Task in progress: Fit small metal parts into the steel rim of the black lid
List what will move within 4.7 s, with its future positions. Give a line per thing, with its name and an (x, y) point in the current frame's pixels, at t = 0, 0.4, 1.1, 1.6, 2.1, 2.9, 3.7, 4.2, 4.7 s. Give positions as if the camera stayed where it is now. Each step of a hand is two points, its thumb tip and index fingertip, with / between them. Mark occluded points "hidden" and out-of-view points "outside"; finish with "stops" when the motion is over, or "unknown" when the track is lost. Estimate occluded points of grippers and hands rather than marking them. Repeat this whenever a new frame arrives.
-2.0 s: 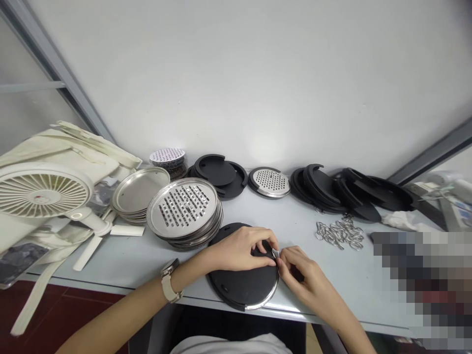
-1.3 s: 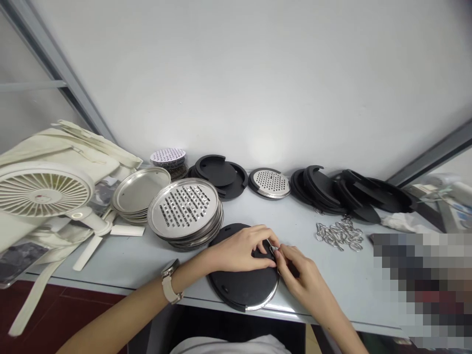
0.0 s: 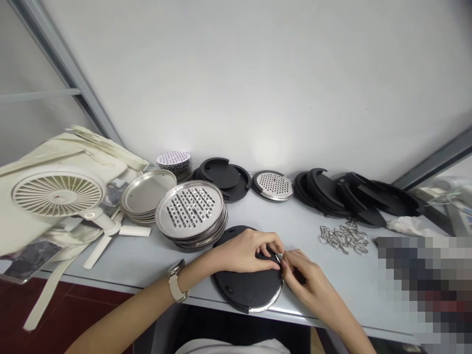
right hand: (282, 261)/(293, 280) (281, 261)/(291, 279) (283, 256)/(289, 274) (283, 256)/(287, 274) (283, 257)/(286, 274) (282, 256)/(285, 275) (284, 257)/(282, 271) (283, 256)/(287, 275) (283, 258)/(290, 277)

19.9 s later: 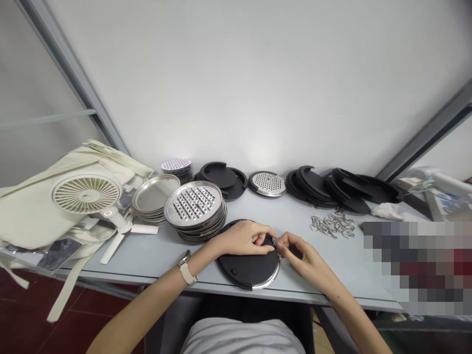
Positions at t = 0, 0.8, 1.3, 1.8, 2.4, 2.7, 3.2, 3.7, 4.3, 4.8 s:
left hand: (271, 251)/(277, 243) (272, 252)/(272, 238) (271, 252)/(272, 236) (271, 253)/(272, 237) (272, 253)/(272, 239) (272, 253)/(271, 239) (272, 253)/(272, 239) (272, 253)/(270, 240) (271, 252)/(264, 245) (270, 252)/(264, 244)
right hand: (277, 243)/(282, 254) (278, 238)/(282, 245) (275, 241)/(272, 237) (276, 247)/(273, 238) (275, 246)/(275, 241) (276, 246)/(274, 242) (281, 241)/(279, 239) (282, 239)/(280, 240) (274, 240)/(272, 243) (277, 245)/(271, 239)

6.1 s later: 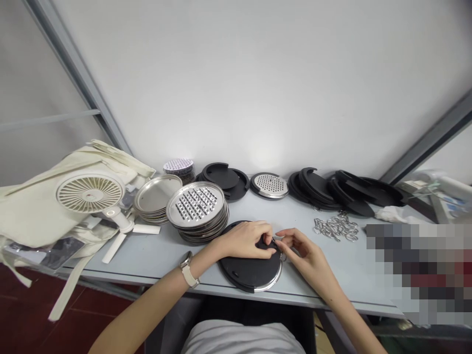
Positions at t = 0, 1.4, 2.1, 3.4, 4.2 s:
right hand: (279, 242)/(277, 237) (277, 249)/(279, 249) (278, 248)/(279, 248) (278, 250)/(274, 242) (278, 249)/(275, 243)

